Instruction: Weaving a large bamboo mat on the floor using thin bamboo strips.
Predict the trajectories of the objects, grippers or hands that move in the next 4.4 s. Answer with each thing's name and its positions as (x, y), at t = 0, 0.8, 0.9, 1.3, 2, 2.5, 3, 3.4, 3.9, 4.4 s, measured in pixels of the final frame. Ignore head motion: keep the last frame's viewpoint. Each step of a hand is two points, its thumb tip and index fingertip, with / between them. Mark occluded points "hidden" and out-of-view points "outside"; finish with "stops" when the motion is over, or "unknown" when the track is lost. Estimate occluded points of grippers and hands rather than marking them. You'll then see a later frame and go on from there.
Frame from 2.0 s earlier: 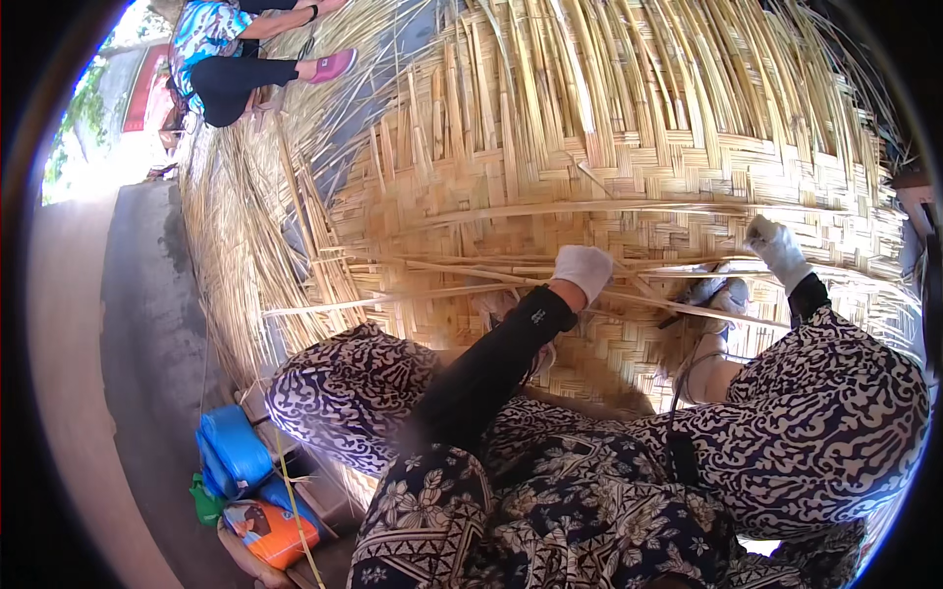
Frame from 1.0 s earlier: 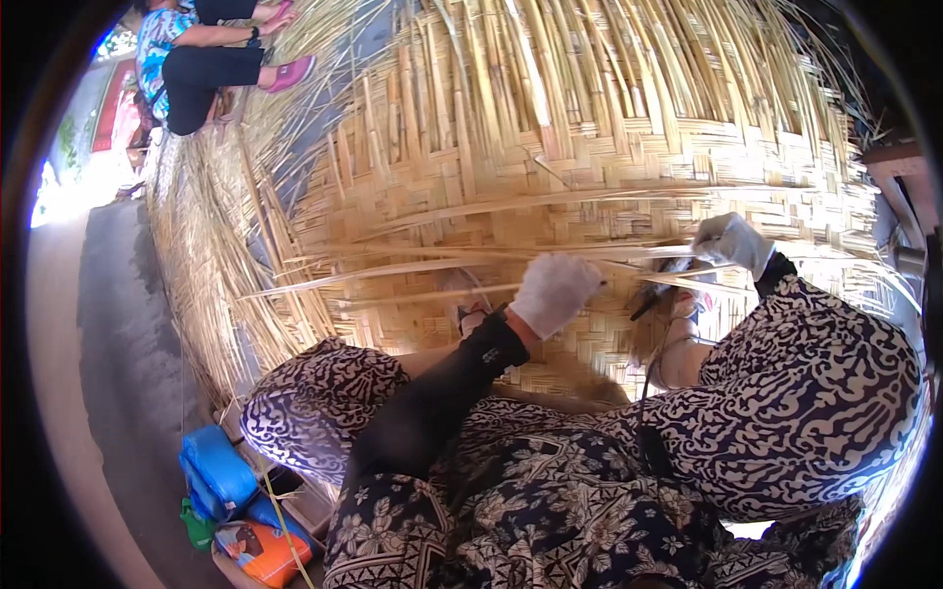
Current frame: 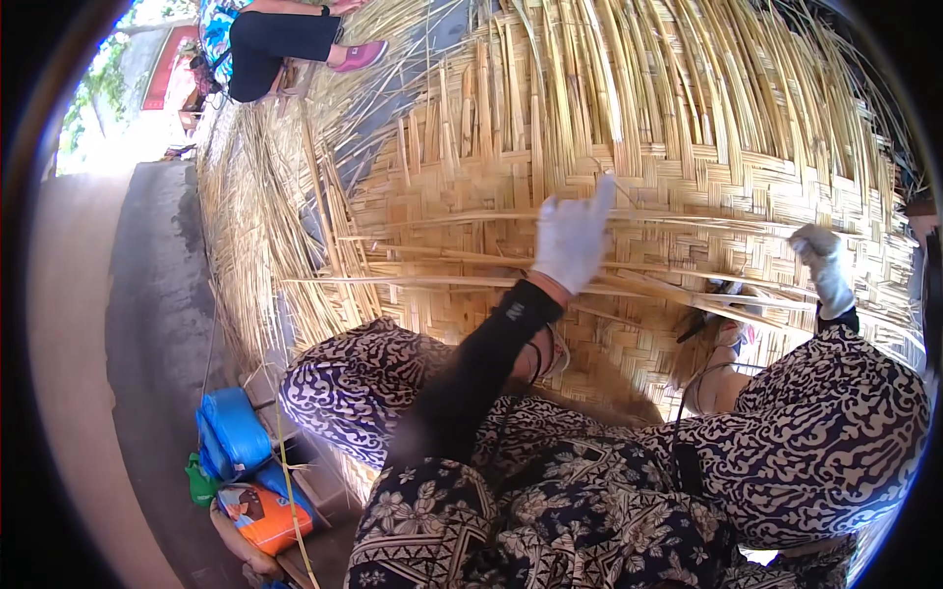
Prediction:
long bamboo strip: (626, 216) (626, 216) (626, 216) (626, 216) (648, 232) (707, 206) (769, 196) (808, 193) hidden (849, 81)
thin bamboo strip: hidden (512, 13) (490, 122) (547, 222) hidden hidden hidden hidden hidden hidden
left hand: (613, 225)/(606, 188) (421, 137)/(428, 141) (449, 179)/(456, 184) (499, 195)/(505, 207) (555, 255)/(554, 244) (621, 203)/(628, 194) (713, 146)/(707, 140) (728, 136)/(703, 142) (608, 141)/(585, 144) (621, 90)/(606, 88)
right hand: (791, 240)/(790, 238) (788, 156)/(758, 105) (755, 168)/(741, 143) (702, 311)/(708, 289) (739, 253)/(738, 238) (765, 231)/(765, 227) (793, 230)/(800, 211) (845, 231)/(834, 211) unknown

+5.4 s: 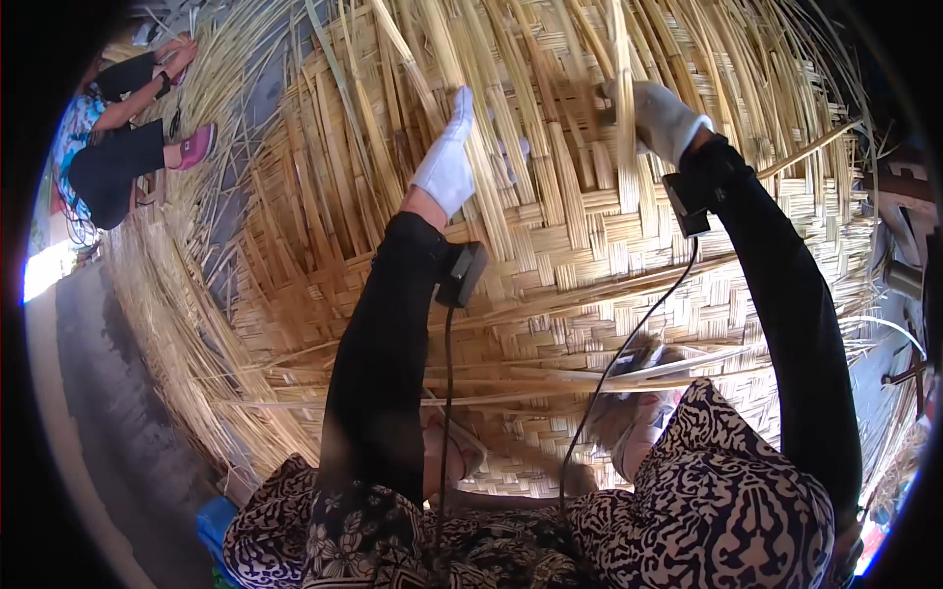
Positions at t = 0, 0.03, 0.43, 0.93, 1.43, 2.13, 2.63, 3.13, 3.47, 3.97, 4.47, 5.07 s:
long bamboo strip: (769, 171) (762, 168) (766, 155) (554, 90) (414, 223) (322, 333) (568, 175) (467, 185) (490, 198) (303, 276) (326, 273) (332, 262)
left hand: (466, 90)/(495, 100) (456, 88)/(489, 96) (384, 65)/(441, 54) (367, 63)/(427, 34) (213, 268)/(230, 235) (206, 433)/(206, 412) (437, 75)/(364, 80) outside/(307, 9) (443, 213)/(413, 197) (408, 234)/(376, 255) (411, 241)/(399, 249) (409, 219)/(392, 242)
right hand: (613, 106)/(605, 111) (608, 104)/(600, 108) (602, 77)/(579, 76) (620, 134)/(593, 117) (709, 186)/(713, 181) (842, 332)/(854, 310) (813, 227)/(815, 230) (796, 211)/(807, 197) (744, 200)/(764, 192) unknown

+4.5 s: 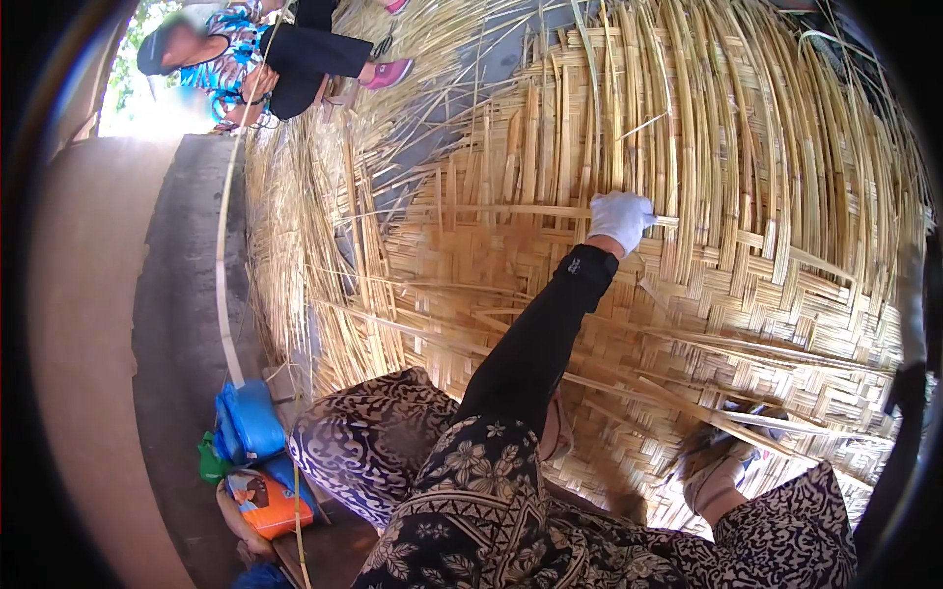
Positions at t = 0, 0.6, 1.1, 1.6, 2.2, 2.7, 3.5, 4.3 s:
long bamboo strip: (567, 212) (567, 209) (709, 214) (739, 234) (794, 256) (798, 266) (837, 258) (837, 258)
left hand: (648, 220)/(634, 222) (660, 202)/(634, 213) (665, 208)/(645, 206) (681, 220)/(672, 220) (770, 261)/(772, 255) (771, 258)/(779, 252) (700, 229)/(690, 222) (742, 413)/(749, 406)
right hand: (865, 270)/(867, 239) (866, 264)/(870, 263) (803, 232)/(800, 228) (807, 244)/(811, 242) (810, 265)/(812, 247) (813, 270)/(816, 250) (779, 355)/(775, 341) (770, 378)/(776, 377)

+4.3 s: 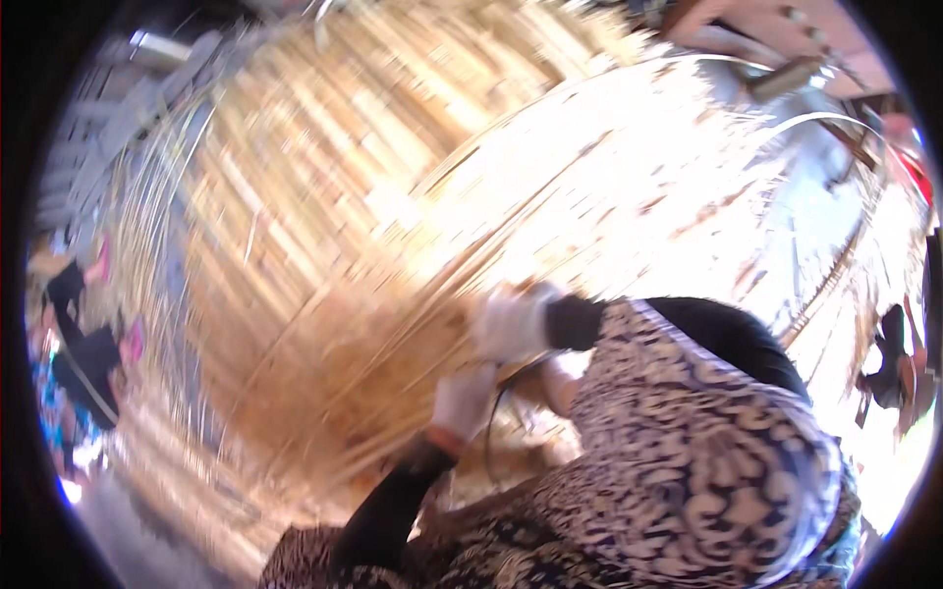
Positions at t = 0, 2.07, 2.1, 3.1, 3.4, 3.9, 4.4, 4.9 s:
short bamboo strip: hidden (557, 91) (574, 71) (544, 98) (395, 73) (386, 108) (436, 138) (515, 94)
left hand: (492, 380)/(494, 367) (678, 75)/(660, 78) (632, 60)/(615, 56) (479, 144)/(462, 152) (435, 119)/(433, 133) (406, 105)/(422, 114) (427, 110)/(434, 103) (442, 138)/(446, 132)
right hand: (497, 320)/(504, 310) (643, 129)/(629, 121) (635, 132)/(620, 128) (511, 84)/(512, 71) (507, 84)/(508, 78) (474, 81)/(475, 83) (433, 36)/(416, 45) (533, 72)/(530, 67)

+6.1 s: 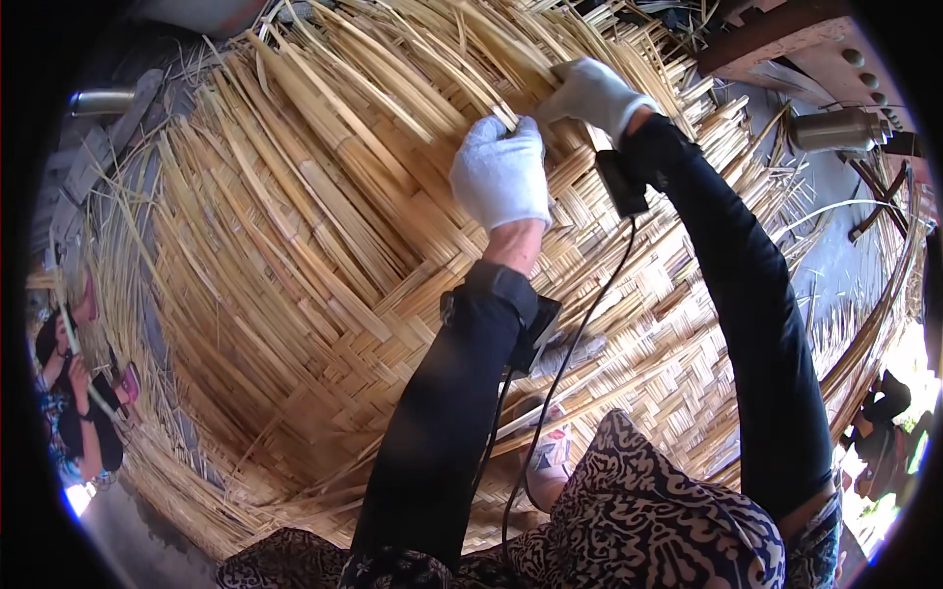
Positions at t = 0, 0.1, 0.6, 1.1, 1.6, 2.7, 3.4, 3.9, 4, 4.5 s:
short bamboo strip: (604, 136) (609, 132) (631, 112) hidden hidden hidden hidden hidden hidden hidden
left hand: (530, 116)/(519, 131) (531, 118)/(520, 129) (564, 118)/(531, 86) (667, 77)/(644, 93) (670, 85)/(646, 87) (599, 53)/(605, 68) (611, 195)/(600, 158) (625, 176)/(592, 117) (627, 177)/(598, 116) (616, 206)/(591, 153)
right hand: (544, 110)/(554, 89) (544, 111)/(550, 91) (651, 88)/(645, 75) (638, 43)/(655, 37) (639, 57)/(636, 49) (641, 75)/(632, 56) (637, 107)/(647, 65) (622, 92)/(649, 93) (628, 89)/(659, 91) (648, 67)/(658, 33)

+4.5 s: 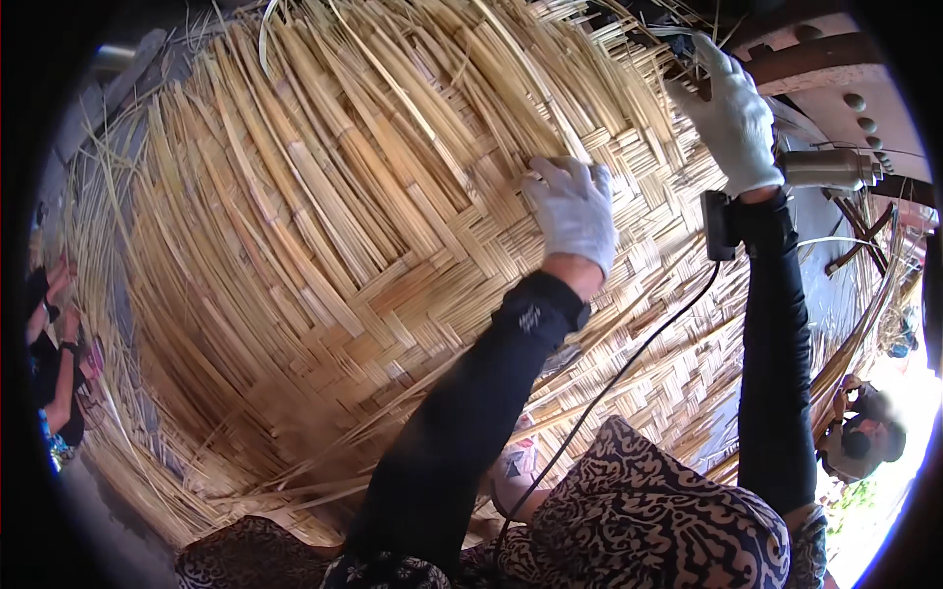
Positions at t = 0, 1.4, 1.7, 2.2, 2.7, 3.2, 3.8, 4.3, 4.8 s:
long bamboo strip: hidden (402, 274) (402, 274) (402, 274) (402, 274) (402, 274) (402, 274) (264, 334) (286, 253)
left hand: (617, 217)/(598, 160) (538, 217)/(437, 189) (532, 218)/(435, 188) (507, 295)/(475, 243) (144, 477)/(139, 458) unknown
right hand: (672, 80)/(688, 48) (539, 150)/(560, 118) (535, 155)/(561, 128) (543, 177)/(571, 132) (506, 243)/(513, 231) (318, 517)/(261, 459) (275, 452)/(261, 435) (232, 447)/(232, 436) (215, 445)/(222, 440)

